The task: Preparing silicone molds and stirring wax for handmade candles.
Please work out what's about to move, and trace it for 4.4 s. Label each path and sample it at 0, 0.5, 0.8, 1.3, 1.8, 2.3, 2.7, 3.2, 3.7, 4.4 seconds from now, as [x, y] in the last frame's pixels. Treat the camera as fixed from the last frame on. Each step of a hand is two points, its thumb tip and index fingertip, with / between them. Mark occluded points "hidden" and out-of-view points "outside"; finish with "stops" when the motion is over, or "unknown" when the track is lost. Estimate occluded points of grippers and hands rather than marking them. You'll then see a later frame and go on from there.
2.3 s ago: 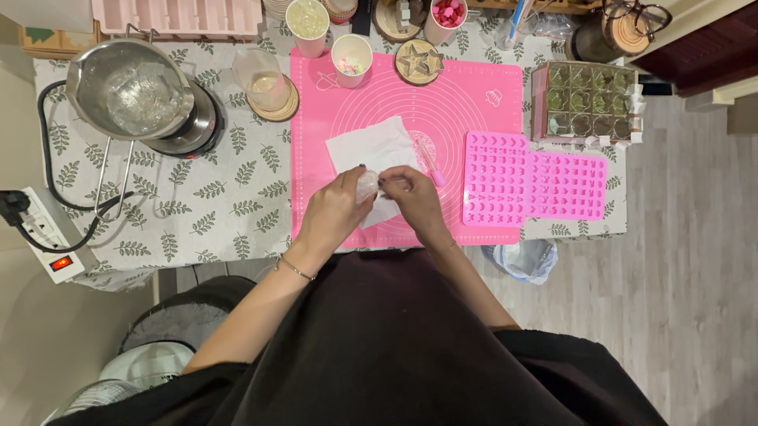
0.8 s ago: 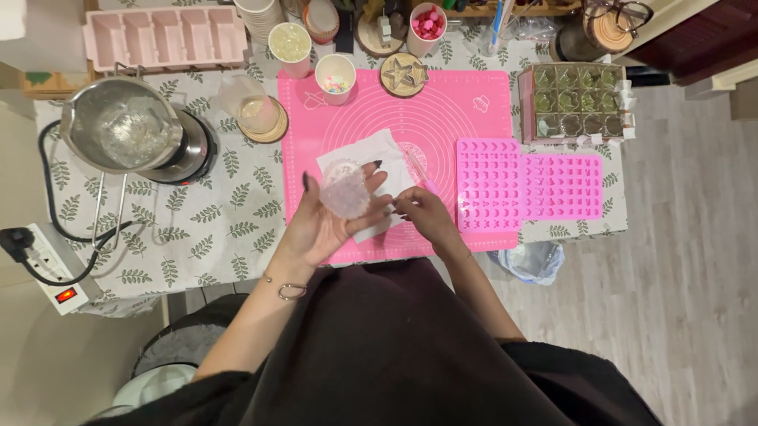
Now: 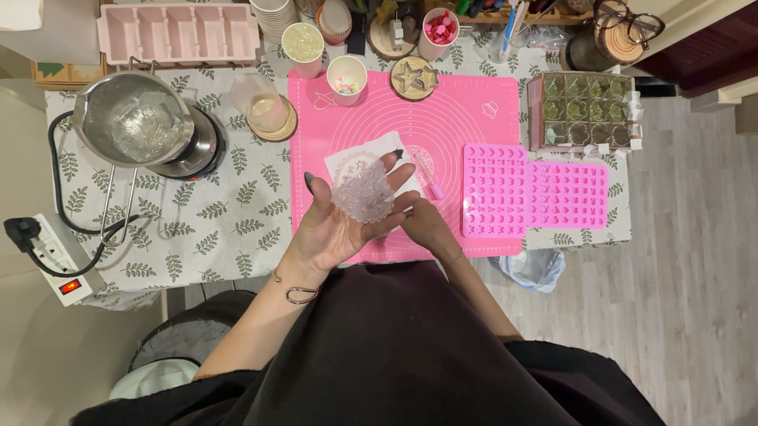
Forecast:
translucent heart-shaped mold: [364, 193] [364, 175] [365, 179] [384, 183] [375, 184] [375, 184] [382, 187] stops
left hand: [311, 179]/[393, 160] [328, 166]/[380, 151] [392, 194]/[380, 150] [389, 201]/[381, 156] [379, 206]/[370, 158] [378, 199]/[369, 165] [382, 203]/[377, 167] stops
right hand: [400, 216]/[398, 209] [391, 202]/[387, 197] [397, 193]/[398, 188] [403, 186]/[397, 182] [392, 174]/[385, 172] [392, 191]/[394, 200] [403, 194]/[399, 201] [400, 193]/[392, 193] [393, 195]/[388, 201] [379, 208]/[382, 213]

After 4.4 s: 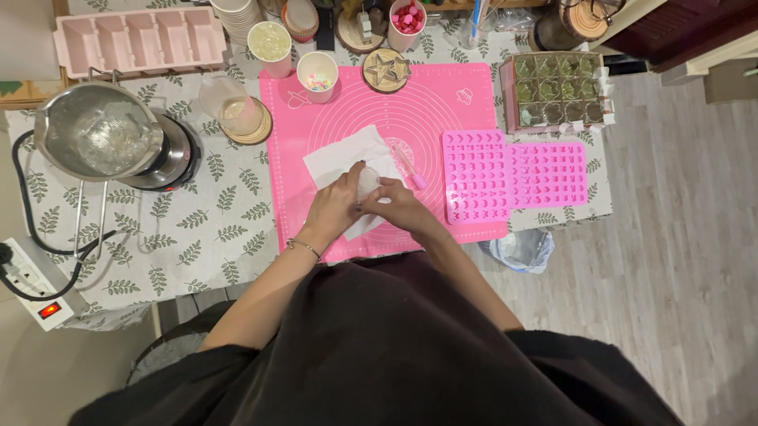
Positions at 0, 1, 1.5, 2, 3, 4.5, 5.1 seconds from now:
translucent heart-shaped mold: [367, 183] [367, 182] [366, 176] [362, 167] hidden hidden hidden
left hand: [367, 205]/[358, 162] [365, 202]/[354, 160] [368, 191]/[361, 166] [328, 161]/[371, 173] [299, 170]/[307, 159] [298, 162]/[305, 177] [319, 157]/[317, 160]
right hand: [364, 208]/[368, 212] [375, 197]/[382, 168] [391, 171]/[376, 159] [391, 157]/[374, 161] outside [392, 191]/[386, 189] [397, 191]/[392, 187]

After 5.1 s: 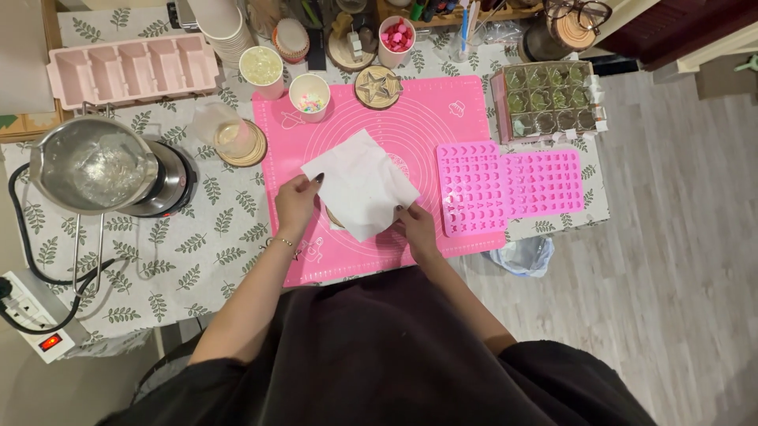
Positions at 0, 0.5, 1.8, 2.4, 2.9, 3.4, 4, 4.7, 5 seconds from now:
white paper tissue: [361, 185] [394, 167] [490, 311] [480, 315] [518, 332] [591, 278] [448, 244] [322, 242] [302, 251]
round wooden coaster: [335, 217] [335, 217] [335, 217] [335, 217] [335, 217] [335, 217] [362, 209] [398, 199] [416, 188]
left hand: [321, 179]/[319, 181] [343, 171]/[349, 166] [469, 297]/[467, 294] [439, 303]/[438, 302] [521, 318]/[515, 319] [579, 299]/[565, 287] [416, 259]/[416, 260] [305, 270]/[309, 264] [302, 264]/[300, 255]
right hand: [399, 208]/[394, 203] [440, 200]/[433, 192] [503, 344]/[500, 336] [506, 336]/[498, 332] [519, 374]/[519, 377] [642, 296]/[637, 274] [499, 221]/[488, 207] [399, 235]/[395, 176] [408, 219]/[418, 162]

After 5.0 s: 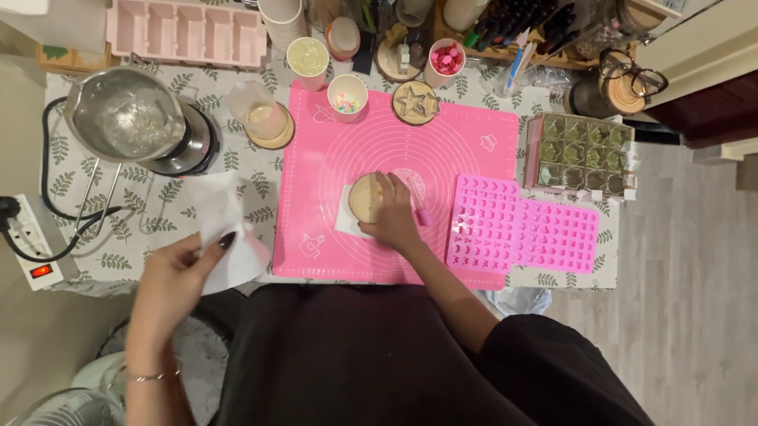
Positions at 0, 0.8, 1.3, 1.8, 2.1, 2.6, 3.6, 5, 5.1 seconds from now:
white paper tissue: [223, 231] [415, 174] [425, 155] [403, 153] [412, 152] stops
pink dropper bulb: [423, 217] [465, 207] [490, 202] [426, 162] [407, 155] [383, 153] [375, 168] [369, 159] [378, 164]
clear dropper tube: [416, 195] [474, 184] [511, 176] [454, 145] [443, 136] [419, 137] [426, 134] [430, 146] [432, 141]
left hand: [219, 243]/[225, 234] [420, 174]/[427, 160] [398, 145]/[397, 136] [369, 151]/[350, 136] [416, 172]/[410, 139] [372, 155]/[370, 153] [370, 161]/[379, 178] [383, 161]/[377, 158] [384, 167]/[375, 157]
right hand: [360, 226]/[380, 173] [436, 194]/[439, 195] [499, 192]/[496, 187] [440, 157]/[436, 155] [432, 148]/[421, 144] [410, 140]/[401, 143] [420, 136]/[411, 142] [425, 150]/[417, 148] [428, 147]/[417, 142]

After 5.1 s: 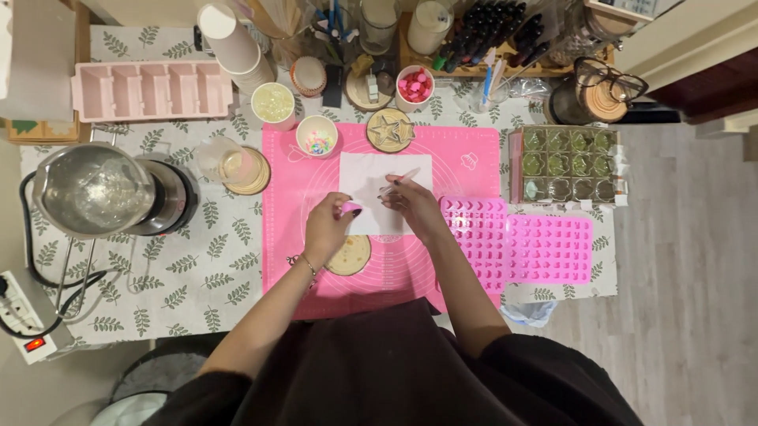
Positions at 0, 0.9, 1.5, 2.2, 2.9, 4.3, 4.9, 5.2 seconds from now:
clear dropper tube: [400, 181] [365, 194] [308, 162] [264, 149] [270, 136] [267, 133] [251, 149] [271, 191]
blue sculpting tool with white tips: hidden hidden hidden outside hidden hidden [397, 107] [407, 139]
left hand: [355, 210]/[345, 200] [361, 200]/[370, 192] [309, 166]/[315, 149] [263, 151]/[273, 138] [265, 137]/[277, 126] [264, 135]/[277, 124] [242, 159]/[253, 139] [256, 201]/[268, 180]
right hand: [398, 184]/[388, 178] [380, 202]/[370, 198] [383, 139]/[381, 124] outside [370, 12]/[370, 4] [331, 7]/outside [445, 71]/[444, 25] [462, 108]/[469, 64]

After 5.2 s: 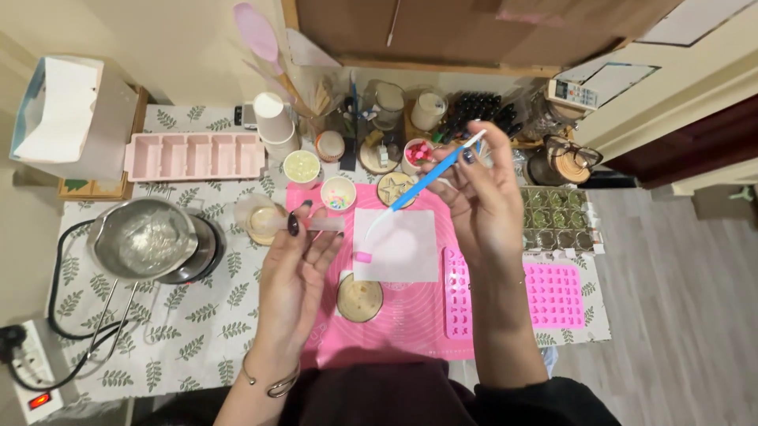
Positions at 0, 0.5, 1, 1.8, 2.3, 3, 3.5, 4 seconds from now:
clear dropper tube: [308, 224] [316, 226] [311, 220] [320, 221] [334, 214] [344, 212] [356, 212] [335, 204]
blue sculpting tool with white tips: [426, 180] [439, 201] [408, 214] [413, 223] [424, 222] [424, 222] [425, 231] [395, 237]
left hand: [296, 231]/[305, 215] [306, 231]/[316, 204] [301, 224]/[325, 197] [309, 226]/[335, 204] [322, 219]/[346, 198] [340, 219]/[366, 204] [355, 219]/[379, 201] [344, 212]/[362, 204]
right hand: [469, 156]/[472, 126] [487, 192]/[518, 171] [465, 216]/[463, 197] [460, 228]/[451, 219] [475, 226]/[464, 218] [470, 233]/[462, 226] [468, 248]/[464, 234] [441, 271]/[443, 261]

